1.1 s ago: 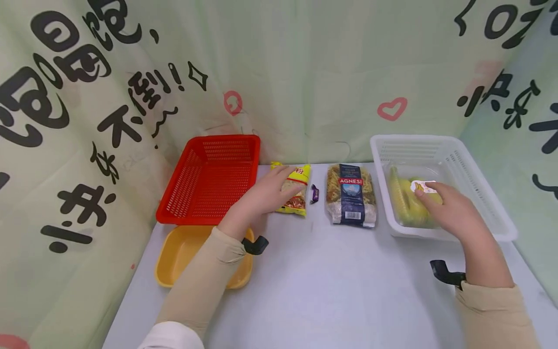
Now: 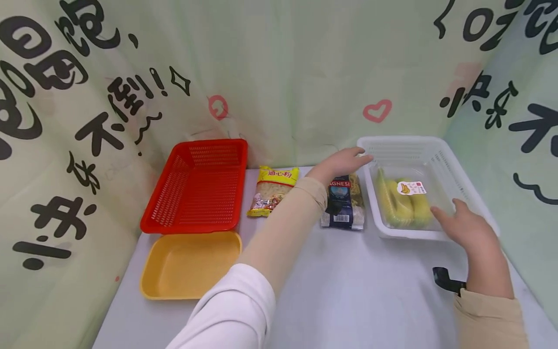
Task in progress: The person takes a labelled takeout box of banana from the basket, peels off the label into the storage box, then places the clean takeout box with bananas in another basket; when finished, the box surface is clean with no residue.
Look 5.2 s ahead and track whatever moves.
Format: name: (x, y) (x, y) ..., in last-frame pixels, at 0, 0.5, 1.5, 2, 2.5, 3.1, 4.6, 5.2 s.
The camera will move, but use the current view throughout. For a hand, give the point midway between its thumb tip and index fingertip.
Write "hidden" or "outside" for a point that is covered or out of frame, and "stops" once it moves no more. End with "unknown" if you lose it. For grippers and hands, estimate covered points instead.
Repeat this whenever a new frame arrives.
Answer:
clear plastic box of bananas: (408, 197) (408, 197) (412, 196) (414, 190) (415, 177) (407, 169) (326, 207) (321, 220)
white banana label sticker: (411, 188) (411, 188) (410, 189) (414, 181) (416, 167) (407, 160) (324, 196) (321, 209)
left hand: (374, 154) (385, 162) (391, 168) (395, 160) (394, 144) (384, 135) (305, 166) (302, 177)
right hand: (450, 202) (448, 205) (446, 203) (457, 195) (458, 184) (451, 176) (369, 185) (349, 171)

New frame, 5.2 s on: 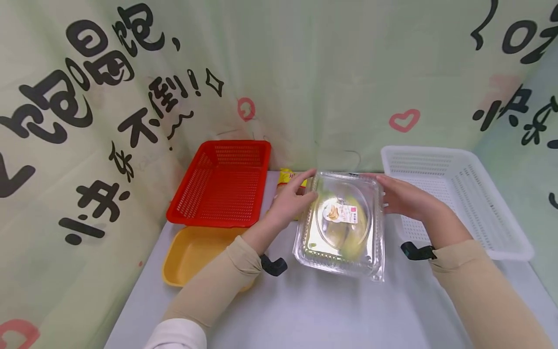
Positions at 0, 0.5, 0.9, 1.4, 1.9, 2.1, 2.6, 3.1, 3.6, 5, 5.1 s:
clear plastic box of bananas: (341, 223) (338, 228) (339, 226) (342, 222) (336, 219) (333, 220) (329, 223) (329, 227) (328, 234) (331, 245) (330, 247)
white banana label sticker: (341, 213) (338, 218) (340, 213) (343, 210) (337, 206) (334, 208) (329, 212) (324, 218) (323, 225) (330, 236) (328, 240)
left hand: (323, 180) (322, 184) (311, 187) (298, 209) (295, 215) (295, 215) (292, 213) (289, 210) (287, 207) (292, 218) (292, 222)
right hand: (371, 178) (366, 185) (369, 184) (377, 184) (380, 184) (379, 186) (375, 197) (377, 209) (375, 203) (374, 212) (373, 215)

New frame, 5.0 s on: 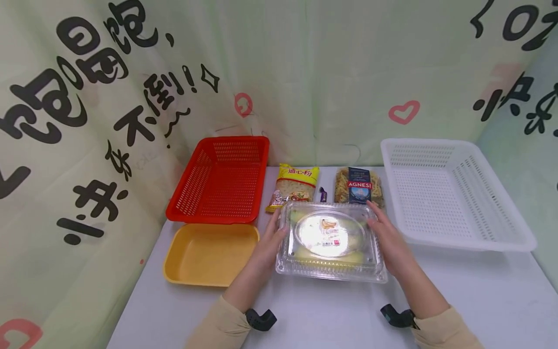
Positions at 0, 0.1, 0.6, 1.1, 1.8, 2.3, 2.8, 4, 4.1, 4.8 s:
clear plastic box of bananas: (331, 240) (330, 243) (325, 249) (322, 250) stops
white banana label sticker: (330, 232) (328, 235) (324, 240) (319, 239) stops
left hand: (291, 214) (291, 218) (290, 226) (286, 226) (302, 227) (300, 216) (290, 216) stops
right hand: (373, 206) (373, 210) (368, 216) (362, 217) unknown

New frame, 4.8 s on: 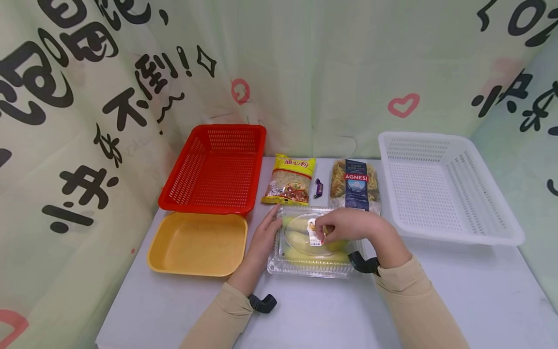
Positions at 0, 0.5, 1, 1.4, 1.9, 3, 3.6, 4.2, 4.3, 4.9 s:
white banana label sticker: (314, 232) (313, 232) (314, 233) (314, 233) (314, 231) (314, 229) (317, 221) (317, 223) (318, 223) (320, 216)
right hand: (329, 240) (332, 236) (331, 240) (331, 239) (331, 236) (328, 231) (330, 216) (328, 220) (329, 220) (331, 210)

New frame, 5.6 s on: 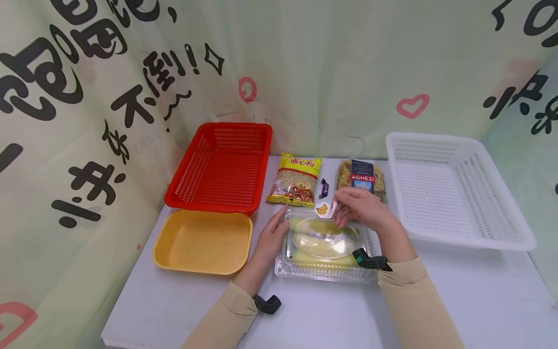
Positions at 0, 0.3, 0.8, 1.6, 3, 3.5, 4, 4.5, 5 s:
white banana label sticker: (325, 208) (323, 210) (324, 201) (327, 195) (331, 196) stops
yellow plastic tray: (204, 241) (204, 241) (204, 241) (204, 241) (204, 241) (204, 242) (205, 243) (214, 244) (216, 244)
left hand: (295, 211) (295, 211) (295, 211) (296, 210) (174, 211) (179, 216) (180, 217) (187, 217) (189, 218)

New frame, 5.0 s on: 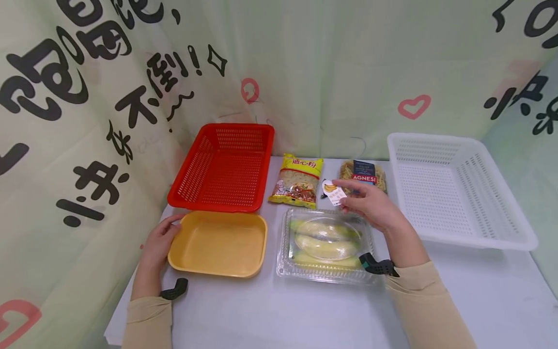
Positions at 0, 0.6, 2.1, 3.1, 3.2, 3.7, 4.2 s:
white banana label sticker: (334, 193) (315, 192) (227, 238) (223, 239) stops
right hand: (342, 192) (323, 190) (236, 236) (232, 235) (232, 237) (233, 238) (233, 242)

